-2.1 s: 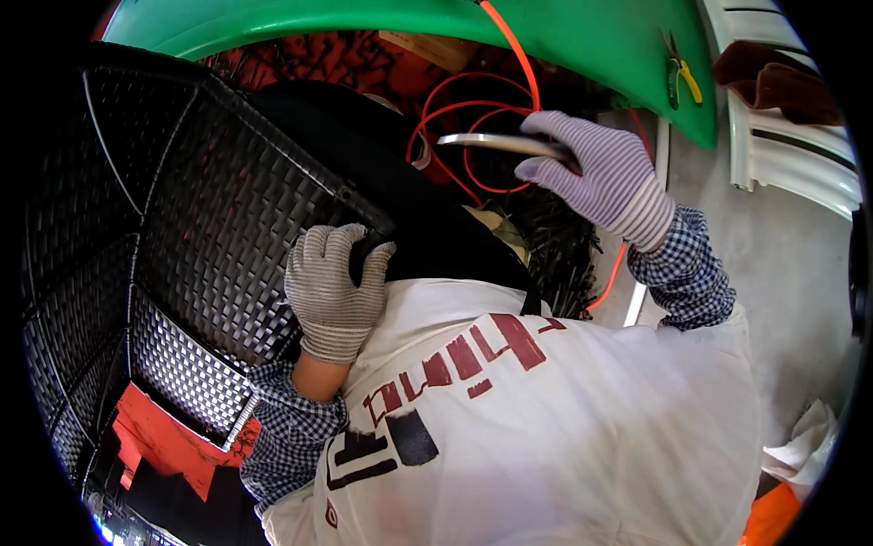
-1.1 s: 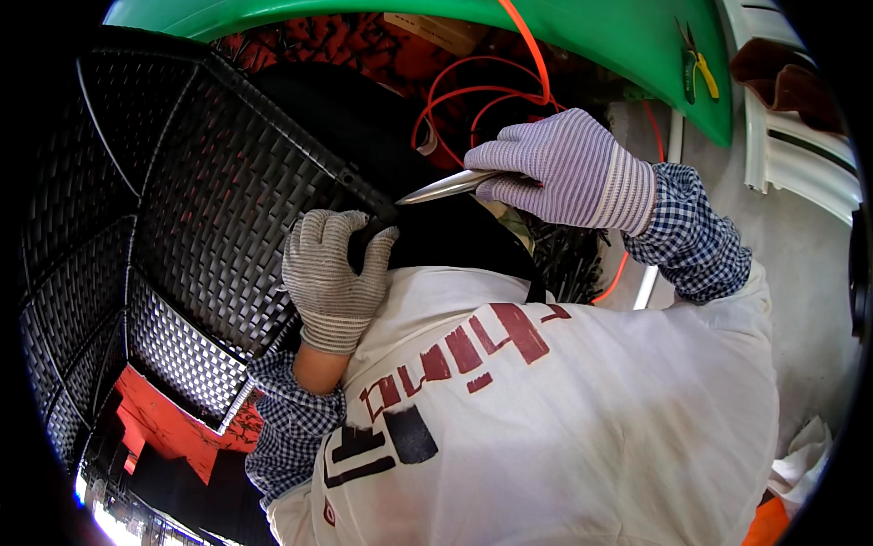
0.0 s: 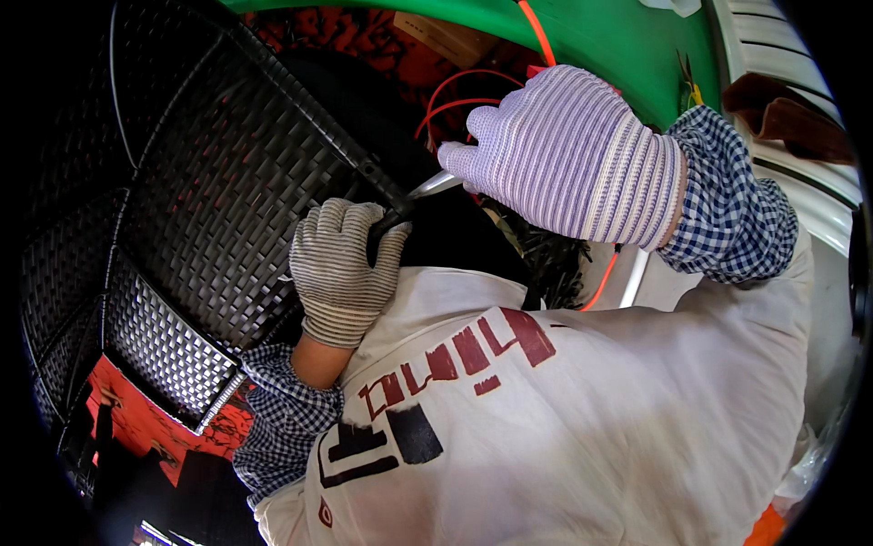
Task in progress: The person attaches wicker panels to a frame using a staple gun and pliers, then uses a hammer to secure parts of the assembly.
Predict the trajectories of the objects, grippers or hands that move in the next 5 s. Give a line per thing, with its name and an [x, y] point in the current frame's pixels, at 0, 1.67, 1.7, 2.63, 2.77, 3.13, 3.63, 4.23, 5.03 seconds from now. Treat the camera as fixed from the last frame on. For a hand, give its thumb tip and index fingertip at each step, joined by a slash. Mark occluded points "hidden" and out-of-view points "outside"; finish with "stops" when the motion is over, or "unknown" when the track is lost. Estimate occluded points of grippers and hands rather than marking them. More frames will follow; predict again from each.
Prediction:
black wicker chair frame: [164, 198] [176, 202] [176, 203] [176, 195] [175, 196] [177, 201] [183, 194] [184, 193] [182, 202]
metal weaving tool with red ribbon: [447, 179] [431, 173] [431, 174] [441, 168] [446, 131] [433, 164] [440, 166] [444, 175] [439, 187]
left hand: [398, 224]/[374, 209] [406, 237]/[385, 219] [406, 237]/[386, 220] [400, 234]/[380, 219] [400, 228]/[379, 213] [398, 231]/[379, 214] [403, 232]/[382, 215] [403, 231]/[382, 216] [400, 242]/[384, 228]
right hand: [484, 167]/[460, 141] [463, 144]/[424, 144] [463, 145]/[427, 145] [461, 159]/[430, 153] [472, 125]/[437, 118] [466, 151]/[429, 143] [465, 156]/[433, 146] [480, 156]/[449, 145] [461, 175]/[445, 167]

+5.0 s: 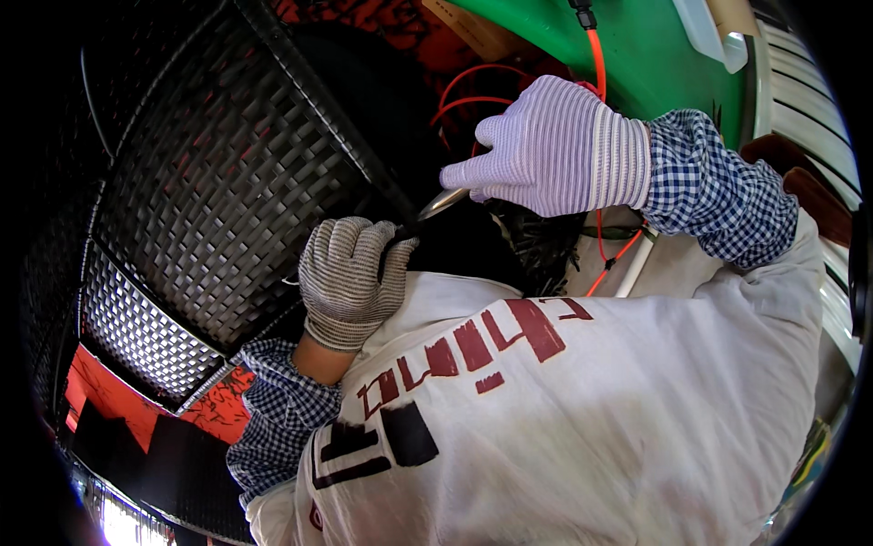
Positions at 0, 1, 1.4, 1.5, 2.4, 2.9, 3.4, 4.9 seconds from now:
black wicker chair frame: [166, 188] [163, 189] [160, 197] [156, 200] [152, 211] [155, 206] [158, 207] [142, 191]
metal weaving tool with red ribbon: [454, 195] [474, 175] [483, 203] [481, 208] [470, 216] [463, 214] [459, 209] [645, 60]
left hand: [403, 241]/[389, 227] [404, 227]/[396, 208] [357, 212]/[372, 197] [347, 205]/[362, 191] [387, 218]/[379, 200] [396, 215]/[382, 197] [394, 216]/[383, 198] [398, 203]/[369, 197]
right hand: [480, 188]/[461, 173] [502, 184]/[476, 162] [508, 227]/[487, 189] [501, 235]/[484, 194] [492, 237]/[481, 201] [492, 234]/[471, 198] [492, 229]/[466, 193] [648, 15]/[654, 6]

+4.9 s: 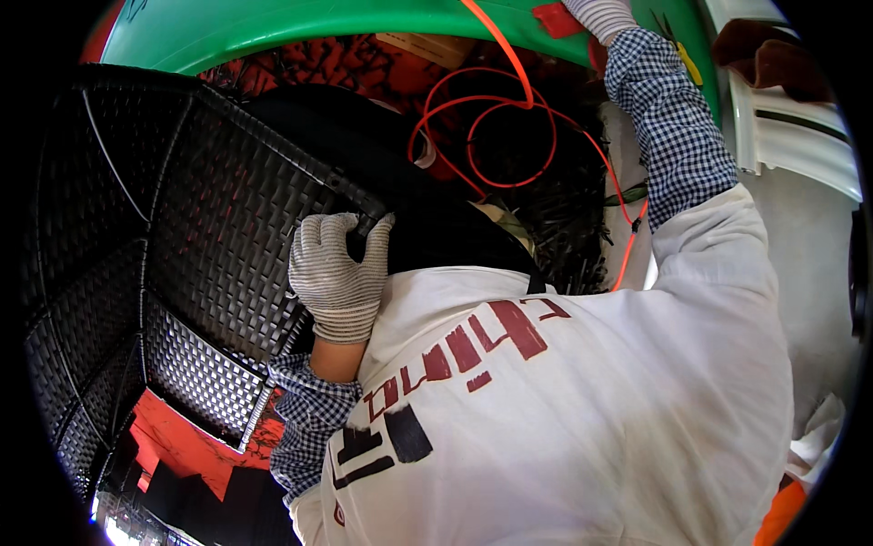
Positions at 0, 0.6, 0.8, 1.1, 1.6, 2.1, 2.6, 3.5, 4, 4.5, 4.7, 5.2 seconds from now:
black wicker chair frame: [175, 246] [168, 250] [168, 244] [155, 237] [154, 242] [173, 242] [174, 240] [176, 239] [178, 240] [179, 237] [180, 238] [143, 242]
metal weaving tool with red ribbon: [573, 11] [579, 4] [579, 4] [579, 4] outside [445, 177] [441, 187] [433, 213] [429, 214] [420, 217] [419, 213] [430, 206]
left hand: [381, 218]/[351, 219] [381, 220]/[353, 218] [380, 217]/[354, 215] [381, 223]/[363, 215] [389, 219]/[369, 211] [386, 217]/[366, 210] [384, 213]/[364, 206] [383, 219]/[366, 208] [384, 219]/[355, 191] [386, 216]/[360, 195] [384, 212]/[358, 189] [390, 218]/[373, 208]
right hand: outside [411, 109]/[400, 88] [411, 177]/[398, 161] [480, 43]/[473, 14] outside [456, 185]/[460, 167] [460, 192]/[458, 176] [476, 229]/[441, 192] [475, 233]/[440, 192] [473, 238]/[436, 194] [470, 231]/[435, 189] [483, 223]/[442, 184]

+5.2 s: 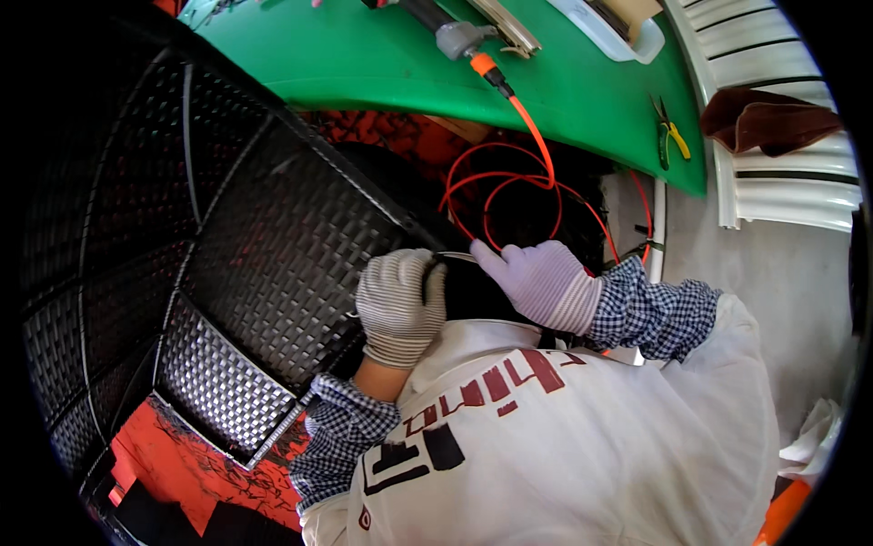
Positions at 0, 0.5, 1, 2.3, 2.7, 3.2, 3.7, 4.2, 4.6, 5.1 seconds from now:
black wicker chair frame: [202, 246] [129, 237] [94, 242] [167, 339] [140, 283] [164, 306] [188, 294] [189, 294] [189, 290] [186, 287]
metal weaving tool with red ribbon: [464, 257] [474, 105] [141, 96] [326, 141] [620, 153] [460, 301] [435, 282] [431, 289] [419, 282] [428, 289]
left hand: [435, 263]/[425, 253] [442, 267]/[430, 253] [422, 273]/[405, 253] [400, 280]/[375, 272] [389, 276]/[370, 271] [385, 267]/[368, 260] [389, 269]/[374, 262] [387, 267]/[375, 262] [387, 266]/[371, 261] [398, 268]/[375, 270]
right hand: [508, 272]/[478, 239] [422, 134]/[430, 63] [86, 91]/[131, 34] unknown

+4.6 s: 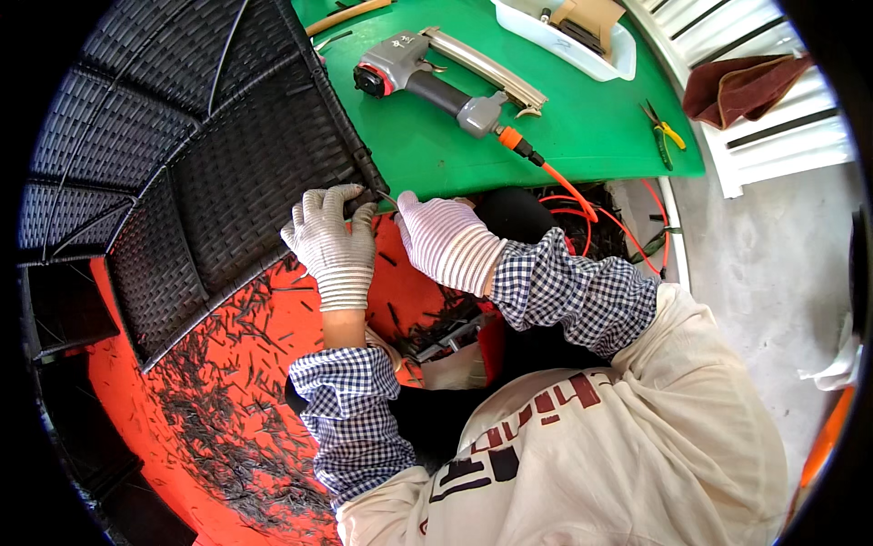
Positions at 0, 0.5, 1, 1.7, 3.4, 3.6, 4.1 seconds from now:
black wicker chair frame: [187, 147] [187, 139] [182, 139] [180, 156] [217, 195] stops
metal weaving tool with red ribbon: [391, 201] [399, 197] [585, 71] hidden [528, 127] stops
gray pneumatic staple gun: [436, 83] [436, 83] [436, 83] [435, 52] [431, 119] stops
right hand: [404, 220]/[417, 211] [415, 219]/[419, 205] [576, 72]/[583, 71] [466, 86]/[448, 32] [475, 157]/[453, 116] [476, 156]/[454, 117] [469, 154]/[457, 120]

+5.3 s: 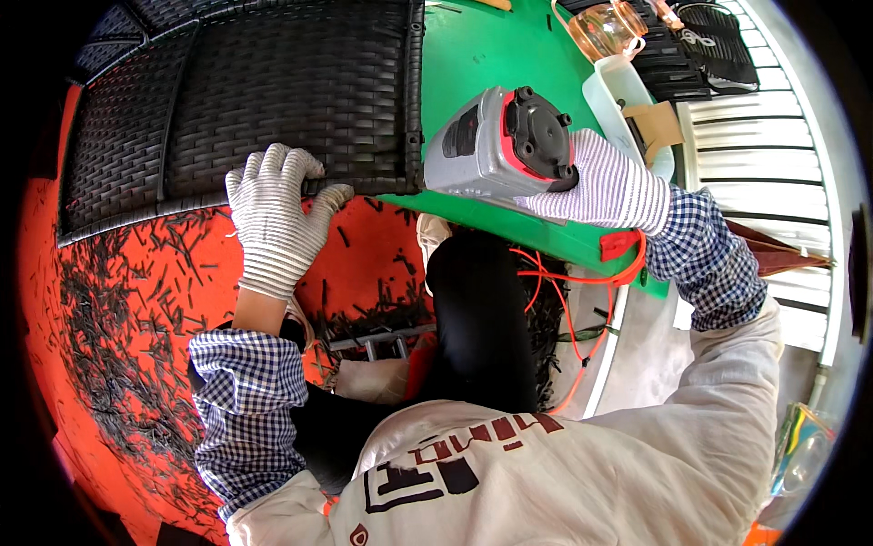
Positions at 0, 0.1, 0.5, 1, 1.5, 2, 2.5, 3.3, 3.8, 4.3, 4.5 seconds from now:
black wicker chair frame: [235, 96] [233, 95] [234, 99] [232, 104] [238, 107] [228, 87] [223, 36] [246, 28] [231, 33] stops
gray pneumatic staple gun: [507, 147] [509, 148] [507, 145] [504, 141] [497, 133] [496, 141] [536, 124] [545, 144] stops
left hand: [341, 186]/[313, 172] [341, 184]/[313, 173] [342, 185]/[316, 171] [343, 182]/[315, 169] [347, 179]/[320, 166] [348, 180]/[319, 167] [333, 183]/[320, 164] [379, 191]/[385, 168] [359, 180]/[371, 155] stops
right hand: [522, 208]/[517, 171] [521, 205]/[514, 164] [521, 201]/[511, 159] [524, 195]/[510, 152] [522, 177]/[506, 128] [516, 187]/[518, 155] [532, 157]/[555, 122] [399, 195]/[413, 172] [391, 189]/[415, 165] stops

